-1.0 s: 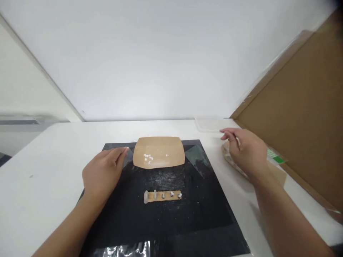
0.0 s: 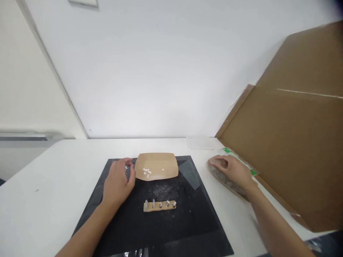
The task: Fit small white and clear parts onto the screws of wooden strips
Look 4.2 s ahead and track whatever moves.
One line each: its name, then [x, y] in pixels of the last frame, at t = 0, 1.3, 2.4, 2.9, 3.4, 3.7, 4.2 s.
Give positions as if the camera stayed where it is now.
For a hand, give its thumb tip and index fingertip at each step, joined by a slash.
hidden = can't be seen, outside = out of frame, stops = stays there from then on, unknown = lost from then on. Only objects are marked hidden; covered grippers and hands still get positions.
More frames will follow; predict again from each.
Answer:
left hand: [132, 166]/[132, 162] [137, 169]/[136, 166] [140, 172]/[139, 169] [140, 172]/[141, 170] [143, 174]/[144, 171] stops
right hand: [214, 163]/[215, 160] [217, 161]/[218, 164] [222, 164]/[220, 164] [224, 161]/[224, 157] [218, 159]/[219, 155] [217, 161]/[216, 156] [218, 158]/[220, 155]

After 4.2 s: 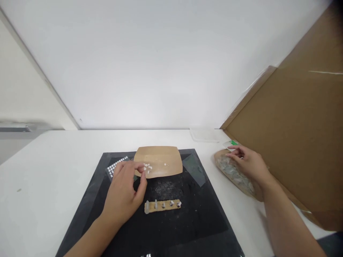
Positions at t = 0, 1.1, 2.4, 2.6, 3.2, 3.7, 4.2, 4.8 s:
clear sheet of white adhesive dots: [116, 168] [116, 168] [116, 168] [116, 168] [116, 168] [116, 168] [122, 175] [112, 169]
clear artificial nail tip: hidden hidden [163, 185] [165, 183] [181, 158] [176, 162] [176, 166] [175, 168]
left hand: [143, 173]/[144, 170] [148, 178]/[151, 174] [163, 188]/[164, 192] [164, 186]/[166, 187] [125, 172]/[119, 177] [122, 171]/[118, 177] [121, 187]/[121, 180] [118, 184]/[103, 174]
right hand: [227, 152]/[228, 149] [226, 151]/[227, 149] [162, 193]/[165, 188] [167, 185]/[166, 187] [186, 161]/[179, 159] [180, 165]/[176, 164] [180, 168]/[177, 170] [180, 170]/[177, 171]

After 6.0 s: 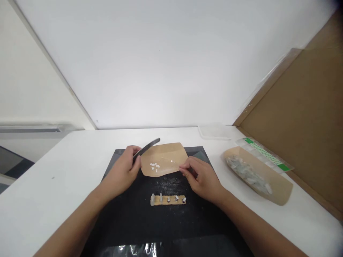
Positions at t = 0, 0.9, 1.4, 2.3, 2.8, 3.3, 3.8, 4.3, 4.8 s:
brown paper tray with small white pieces: [165, 159] [158, 158] stops
black nail file: [145, 148] [161, 164] [157, 165] [157, 166] [155, 163] [155, 162] [154, 164] [155, 163] [155, 162]
clear artificial nail tip: [179, 167] [162, 165] [161, 162] [163, 159] [161, 159] [161, 158] [156, 166] [160, 159] [159, 160]
left hand: [139, 155]/[140, 152] [156, 167]/[155, 178] [154, 170]/[159, 176] [154, 170]/[156, 182] [152, 168]/[147, 182] [152, 168]/[148, 183] [153, 168]/[151, 180] [153, 167]/[150, 180] [152, 167]/[152, 177]
right hand: [182, 168]/[184, 172] [164, 166]/[168, 172] [164, 163]/[166, 169] [165, 161]/[168, 167] [162, 161]/[165, 168] [164, 162]/[165, 168] [162, 163]/[163, 169] [162, 161]/[164, 168] [160, 160]/[163, 166]

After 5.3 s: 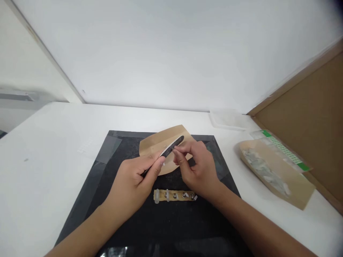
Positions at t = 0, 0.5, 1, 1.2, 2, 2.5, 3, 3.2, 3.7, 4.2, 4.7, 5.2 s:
black nail file: [165, 154] [163, 155] [163, 155] [163, 152] [163, 147] [157, 145] [156, 142] [156, 142] [161, 142] [169, 159] [168, 158] [163, 159]
clear artificial nail tip: [174, 149] [170, 147] [173, 146] [167, 153] [172, 159] [171, 160] [170, 165] [170, 165] [172, 167] [172, 161] [172, 158] [169, 156]
left hand: [162, 161]/[152, 180] [162, 160]/[151, 181] [161, 160]/[153, 179] [159, 160]/[160, 169] [156, 159]/[166, 139] [162, 165]/[168, 158] [159, 164]/[164, 165] [158, 165]/[163, 162] [155, 162]/[165, 148] [168, 168]/[178, 156] [167, 167]/[178, 165] [163, 164]/[168, 180]
right hand: [176, 151]/[177, 154] [173, 151]/[178, 161] [175, 150]/[177, 159] [171, 154]/[174, 163] [175, 160]/[179, 162] [173, 160]/[177, 162] [175, 168]/[175, 165] [175, 164]/[169, 167] [173, 168]/[179, 172] [176, 158]/[176, 163] [176, 159]/[175, 162] [173, 156]/[173, 161]

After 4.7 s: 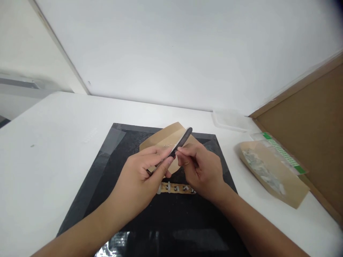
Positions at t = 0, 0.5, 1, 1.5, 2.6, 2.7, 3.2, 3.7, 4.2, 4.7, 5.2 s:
left hand: [172, 159]/[183, 158] [168, 156]/[172, 172] [168, 158]/[163, 179] [169, 158]/[180, 151] [169, 158]/[171, 173] [169, 158]/[171, 173] [170, 159]/[177, 155] [171, 160]/[180, 152] [171, 161]/[180, 150] [171, 162]/[181, 152] [169, 162]/[172, 178]
right hand: [181, 153]/[179, 156] [178, 150]/[177, 154] [174, 152]/[175, 156] [182, 148]/[182, 153] [181, 146]/[183, 151] [181, 146]/[184, 152] [178, 155]/[177, 152] [181, 152]/[182, 151] [179, 160]/[178, 159] [180, 157]/[181, 156] [178, 157]/[179, 161]

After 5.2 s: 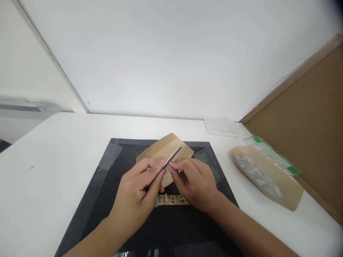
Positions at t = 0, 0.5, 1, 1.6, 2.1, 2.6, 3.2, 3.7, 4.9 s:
clear artificial nail tip: [168, 164] [169, 160] [174, 154] [166, 164] [170, 161] [166, 166] [166, 161] [166, 163] [174, 160]
left hand: [163, 173]/[167, 189] [160, 170]/[167, 179] [161, 170]/[165, 189] [162, 171]/[166, 186] [164, 172]/[162, 193] [161, 171]/[168, 178] [162, 170]/[162, 187] [163, 170]/[162, 187] [161, 169]/[169, 160]
right hand: [171, 167]/[173, 171] [170, 160]/[175, 171] [176, 155]/[179, 160] [170, 162]/[175, 170] [173, 161]/[178, 166] [168, 165]/[174, 172] [170, 161]/[176, 169] [170, 161]/[175, 170] [174, 161]/[180, 166]

